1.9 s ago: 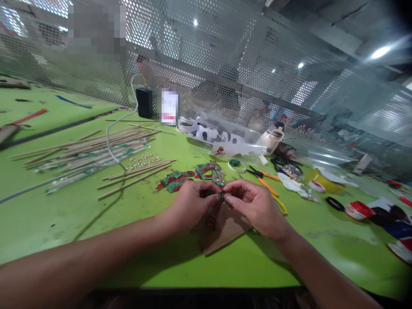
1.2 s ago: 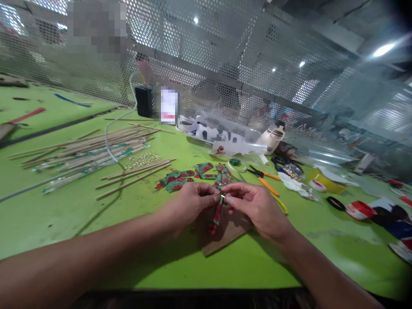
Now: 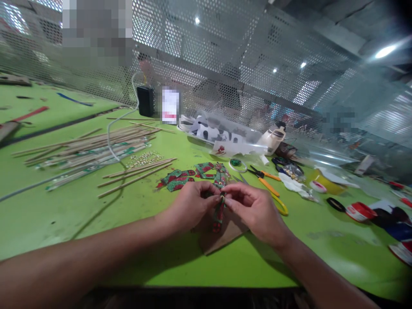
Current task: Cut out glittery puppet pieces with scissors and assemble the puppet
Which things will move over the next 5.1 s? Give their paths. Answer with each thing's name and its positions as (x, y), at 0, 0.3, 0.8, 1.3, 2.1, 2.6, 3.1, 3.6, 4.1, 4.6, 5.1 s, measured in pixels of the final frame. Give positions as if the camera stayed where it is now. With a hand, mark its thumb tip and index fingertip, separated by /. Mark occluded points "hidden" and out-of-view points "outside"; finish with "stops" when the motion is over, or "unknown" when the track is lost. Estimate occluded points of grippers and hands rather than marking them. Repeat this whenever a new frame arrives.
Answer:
glittery red and green puppet: (214, 174) (213, 174) (211, 173) (211, 172) (212, 175) (214, 171) (211, 169) (210, 171) (206, 166) (199, 148) (207, 176)
left hand: (222, 197)/(220, 202) (220, 198)/(219, 202) (218, 198)/(217, 203) (220, 199)/(220, 204) (215, 187)/(215, 172) (219, 180)/(218, 178) (227, 184)/(218, 185) (219, 181)/(214, 186) (214, 175)/(212, 186) (214, 171)/(213, 179) (221, 192)/(220, 202)
right hand: (225, 200)/(220, 194) (223, 202)/(220, 197) (220, 202)/(218, 197) (221, 200)/(222, 197) (232, 195)/(235, 194) (229, 198)/(231, 197) (229, 198)/(231, 195) (229, 196)/(231, 194) (226, 185)/(228, 184) (205, 162)/(211, 166) (229, 174)/(225, 178)

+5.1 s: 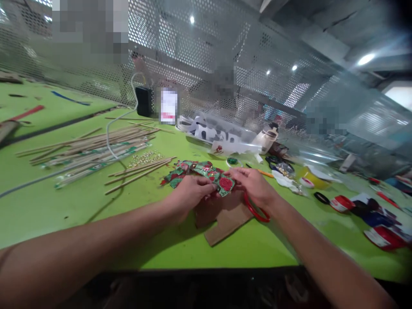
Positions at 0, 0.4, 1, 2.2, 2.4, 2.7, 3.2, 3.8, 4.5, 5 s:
glittery red and green puppet: (207, 173) (213, 192) (206, 174) (200, 174) stops
scissors with red and yellow handles: (248, 199) (248, 199) (251, 190) (255, 186) (272, 181) (282, 177) (281, 183) (272, 193) (254, 201) (249, 201)
left hand: (221, 186)/(220, 195) (210, 188)/(211, 192) (218, 208)/(222, 210) (215, 208)/(220, 214) stops
right hand: (227, 170)/(224, 174) (223, 199)/(222, 196) (258, 203)/(250, 197) (260, 189)/(251, 183) (272, 189)/(268, 179) (282, 182)/(273, 175) (299, 172)/(266, 182) (273, 186)/(259, 200) (243, 209)/(252, 231) (238, 207)/(249, 231)

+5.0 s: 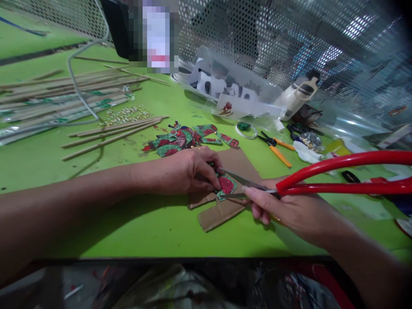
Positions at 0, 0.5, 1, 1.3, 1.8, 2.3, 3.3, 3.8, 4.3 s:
glittery red and green puppet: (192, 141) (192, 140) (192, 141) (192, 141) (191, 140) (189, 141) (189, 142) (193, 148) (198, 155)
scissors with red and yellow handles: (268, 192) (268, 193) (267, 193) (265, 192) (263, 195) (264, 205) (261, 201) (253, 191) (246, 186)
right hand: (244, 189)/(254, 216) (245, 191)/(256, 218) (244, 190)/(256, 217) (242, 190)/(258, 218) (244, 187)/(249, 227) (247, 193)/(241, 214) (245, 191)/(245, 226) (239, 186)/(248, 232) (234, 183)/(246, 232)

